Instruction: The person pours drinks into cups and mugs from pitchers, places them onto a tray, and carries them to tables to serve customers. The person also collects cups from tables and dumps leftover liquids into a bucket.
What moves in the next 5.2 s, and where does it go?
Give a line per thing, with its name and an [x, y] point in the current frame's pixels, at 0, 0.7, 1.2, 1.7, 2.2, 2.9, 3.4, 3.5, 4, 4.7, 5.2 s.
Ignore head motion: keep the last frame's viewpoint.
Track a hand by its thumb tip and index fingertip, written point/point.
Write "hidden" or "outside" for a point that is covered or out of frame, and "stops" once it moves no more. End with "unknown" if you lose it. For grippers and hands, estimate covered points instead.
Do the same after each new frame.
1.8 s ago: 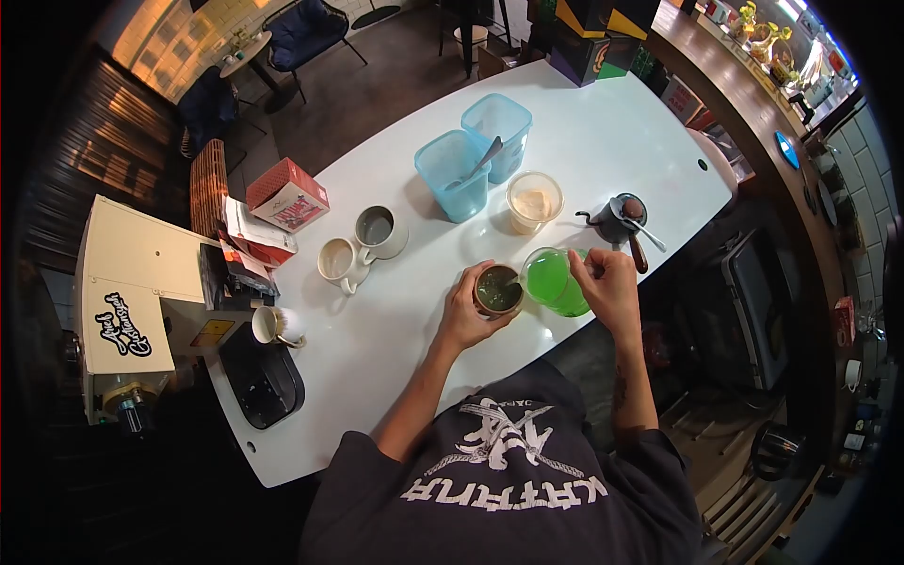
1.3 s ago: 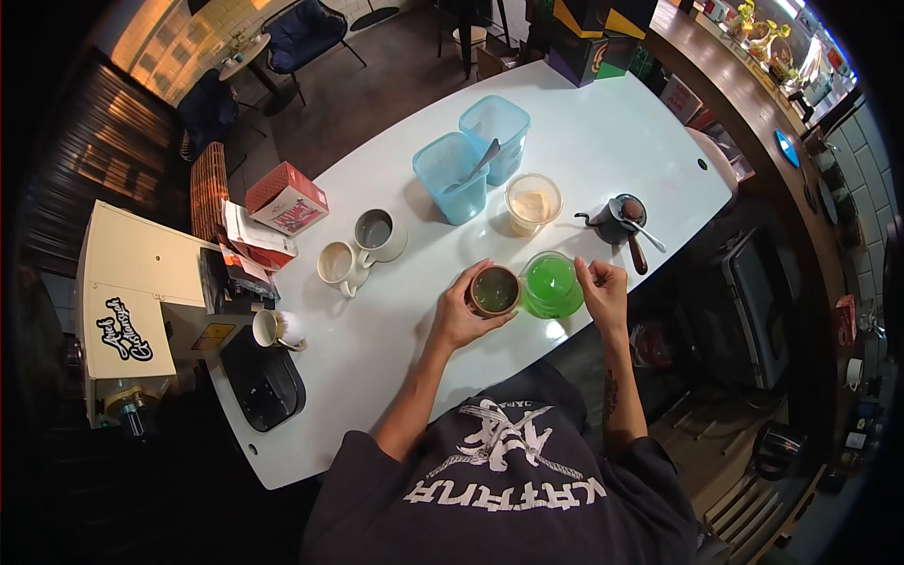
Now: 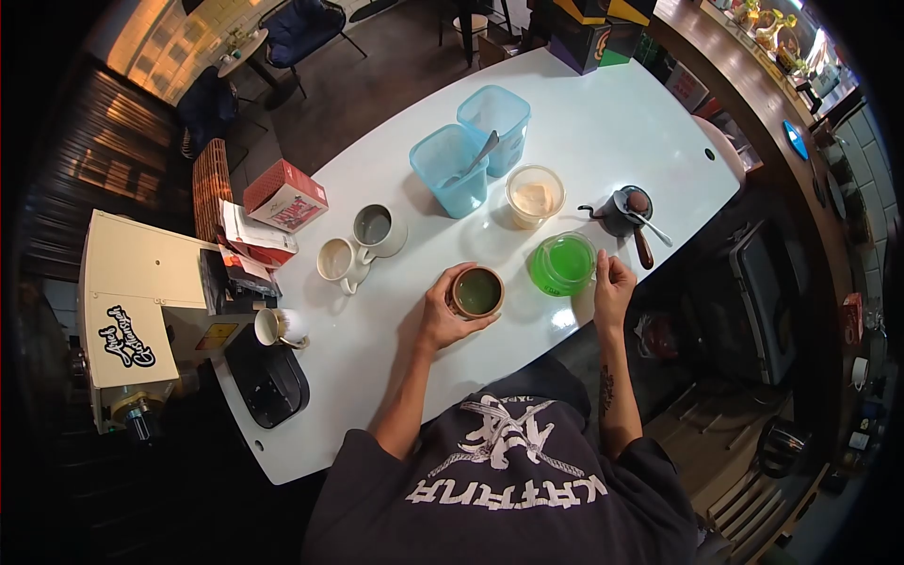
brown ceramic mug: [476, 292] [476, 293] [476, 293] [476, 293] [476, 293] [476, 293] [476, 293] [476, 293] [479, 290] [443, 395] [410, 481]
round dark serving tray: hidden hidden outside outside outside [604, 544] [449, 501] [427, 493] [421, 454] [438, 421] [424, 448]
left hand: [494, 317]/[474, 266] [495, 327]/[469, 271] [577, 458]/[590, 440] [601, 557]/[610, 549] [619, 558]/[630, 548] [583, 531]/[586, 524] [360, 498]/[387, 487] [346, 495]/[369, 481] [356, 488]/[374, 470] [377, 468]/[393, 447] [363, 488]/[377, 471]
right hand: [602, 251]/[601, 279] [661, 319]/[660, 322] [630, 505]/[628, 505] outside outside outside/[625, 564] [541, 499]/[541, 505] [520, 481]/[521, 479] [470, 319]/[500, 259] [446, 425]/[445, 373] [413, 505]/[408, 465]

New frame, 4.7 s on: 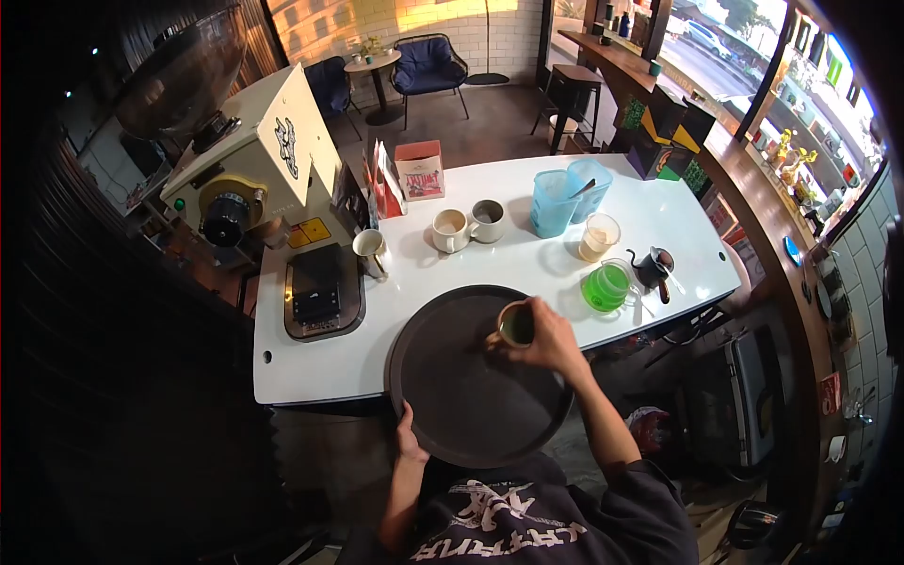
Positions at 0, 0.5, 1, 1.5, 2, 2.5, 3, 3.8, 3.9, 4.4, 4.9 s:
brown ceramic mug: [516, 326] [461, 390] [363, 426] [250, 408] [210, 348] [203, 295] [219, 227] [290, 123] [298, 111] [345, 73] [369, 54]
round dark serving tray: [480, 376] [460, 394] [352, 436] [244, 418] [203, 349] [199, 293] [215, 226] [287, 123] [295, 112] [341, 74] [365, 55]
left hand: [404, 402]/[425, 391] [378, 417]/[399, 409] [285, 464]/[305, 456] [213, 450]/[227, 445] [171, 366]/[181, 366] [176, 285]/[183, 291] [196, 216]/[203, 224] [270, 115]/[274, 124] [279, 105]/[284, 114] [320, 72]/[326, 78] [344, 56]/[346, 64]
right hand: [509, 352]/[528, 303] [451, 420]/[478, 361] [394, 400]/[407, 375] [259, 373]/[276, 365] [232, 324]/[239, 325] [218, 293]/[222, 295] [235, 222]/[235, 227] [304, 118]/[302, 125] [311, 105]/[308, 112] [364, 65]/[362, 71] [387, 45]/[386, 49]

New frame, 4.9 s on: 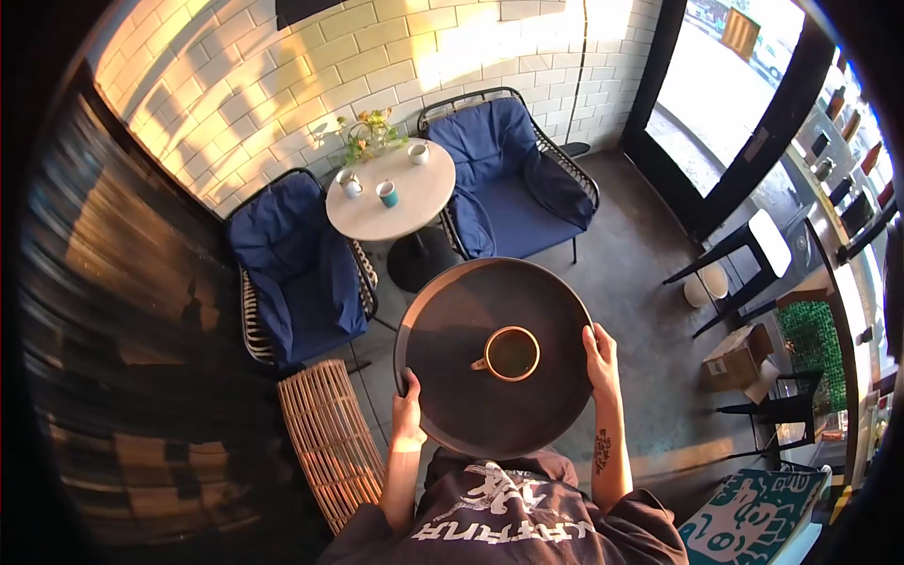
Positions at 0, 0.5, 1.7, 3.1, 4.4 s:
brown ceramic mug: [511, 355] [449, 235] [426, 156] [371, 221] [372, 165]
round dark serving tray: [494, 357] [437, 234] [413, 160] [371, 221] [384, 209]
white ceramic mug: [418, 153] [418, 153] [418, 153] [417, 155] [390, 173]
left hand: [412, 369]/[416, 371] [369, 274]/[378, 291] [364, 178]/[372, 200] [337, 241]/[350, 257] [347, 232]/[358, 242]
right hand: [585, 328]/[581, 342] [503, 187]/[498, 193] [475, 126]/[464, 137] [416, 166]/[415, 147] [388, 175]/[363, 158]

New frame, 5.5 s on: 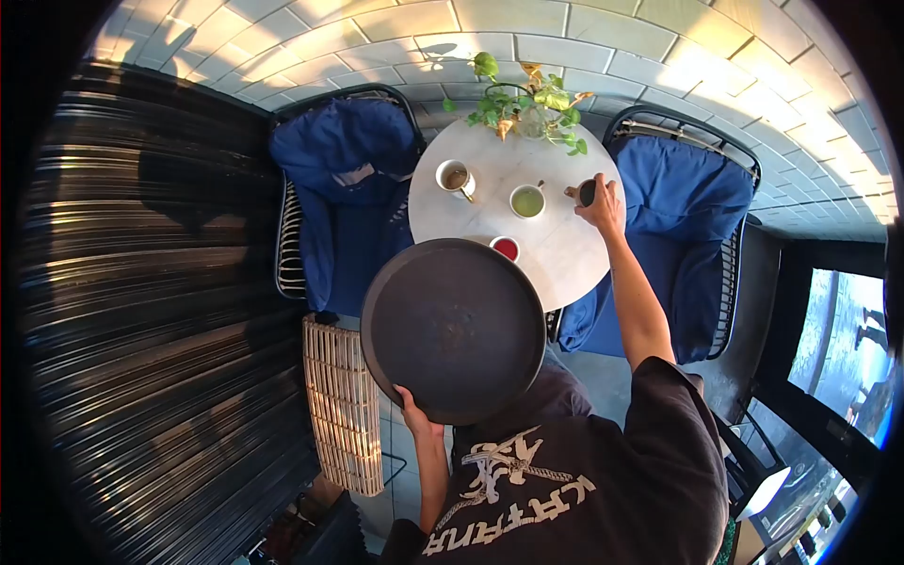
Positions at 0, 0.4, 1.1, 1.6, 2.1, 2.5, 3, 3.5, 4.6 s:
round dark serving tray: [453, 331] [443, 332] [448, 287] [588, 386] [599, 531] [619, 549] [691, 533] [709, 465] [686, 468]
white ceramic mug: [527, 202] [527, 202] [564, 223] [621, 426] [606, 560] outside [694, 552] [727, 495] hidden
left hand: [396, 385]/[411, 376] [391, 387]/[405, 378] [366, 301]/[384, 299] [535, 337]/[537, 333] [608, 504]/[605, 500] [644, 531]/[634, 514] [711, 514]/[701, 506] [717, 456]/[705, 449] [692, 458]/[673, 456]
right hand: [579, 211]/[596, 177] [574, 202]/[581, 162] [557, 248]/[574, 200] [594, 429]/[647, 424] [596, 560]/[618, 564] outside [685, 561]/[678, 561] [721, 501]/[718, 500] [721, 465]/[719, 465]

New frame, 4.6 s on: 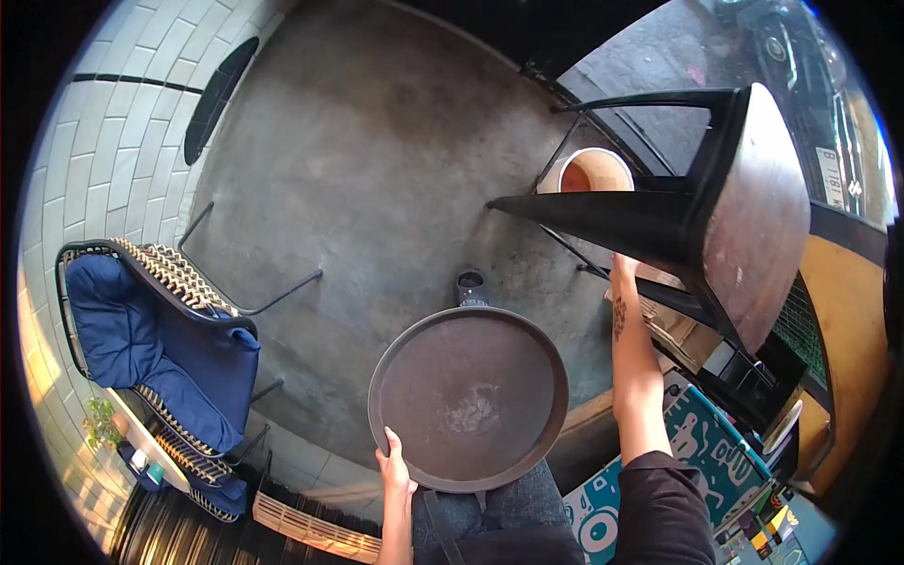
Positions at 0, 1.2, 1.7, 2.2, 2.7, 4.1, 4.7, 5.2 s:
round dark serving tray: [468, 398] outside outside outside outside outside outside [683, 558]
white ceramic mug: hidden outside outside outside outside outside outside [681, 545]
left hand: [386, 430]/[387, 433] outside outside outside outside outside outside [687, 544]/[682, 542]
right hand: [625, 232]/[622, 236] outside outside outside outside outside outside [675, 548]/[675, 547]

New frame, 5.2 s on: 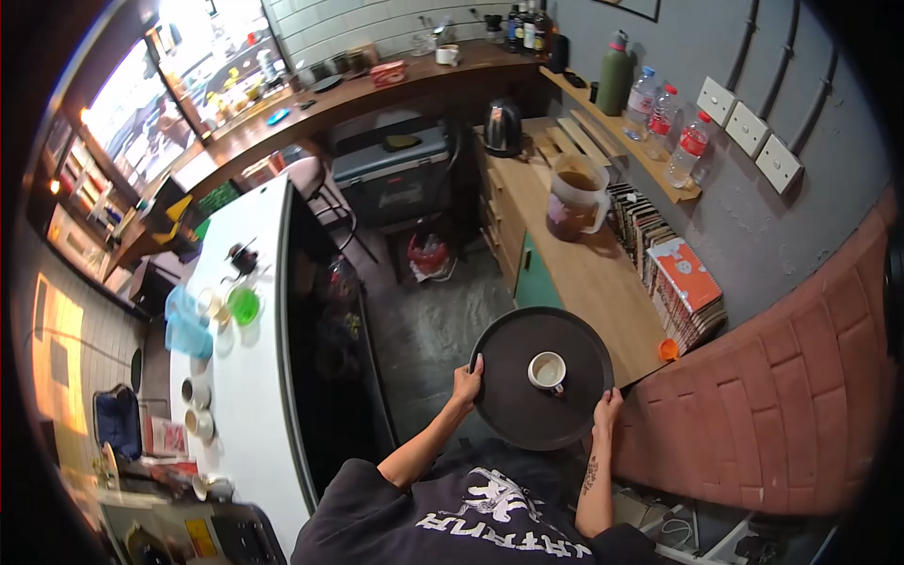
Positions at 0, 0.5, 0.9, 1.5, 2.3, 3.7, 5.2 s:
round dark serving tray: [541, 379] [582, 300] [600, 274] [605, 282] [515, 310] hidden hidden
white ceramic mug: [547, 371] [578, 319] [594, 303] [605, 302] [319, 365] [237, 469] [230, 489]
left hand: [480, 353]/[488, 367] [524, 295]/[530, 312] [545, 283]/[543, 301] [555, 294]/[541, 309] [334, 384]/[300, 367] [246, 467]/[238, 484] [233, 476]/[225, 502]
right hand: [606, 389]/[606, 388] [628, 342]/[634, 339] [610, 315]/[613, 315] [614, 314]/[611, 319] [339, 360]/[347, 369] [239, 457]/[251, 455] [211, 422]/[212, 421]

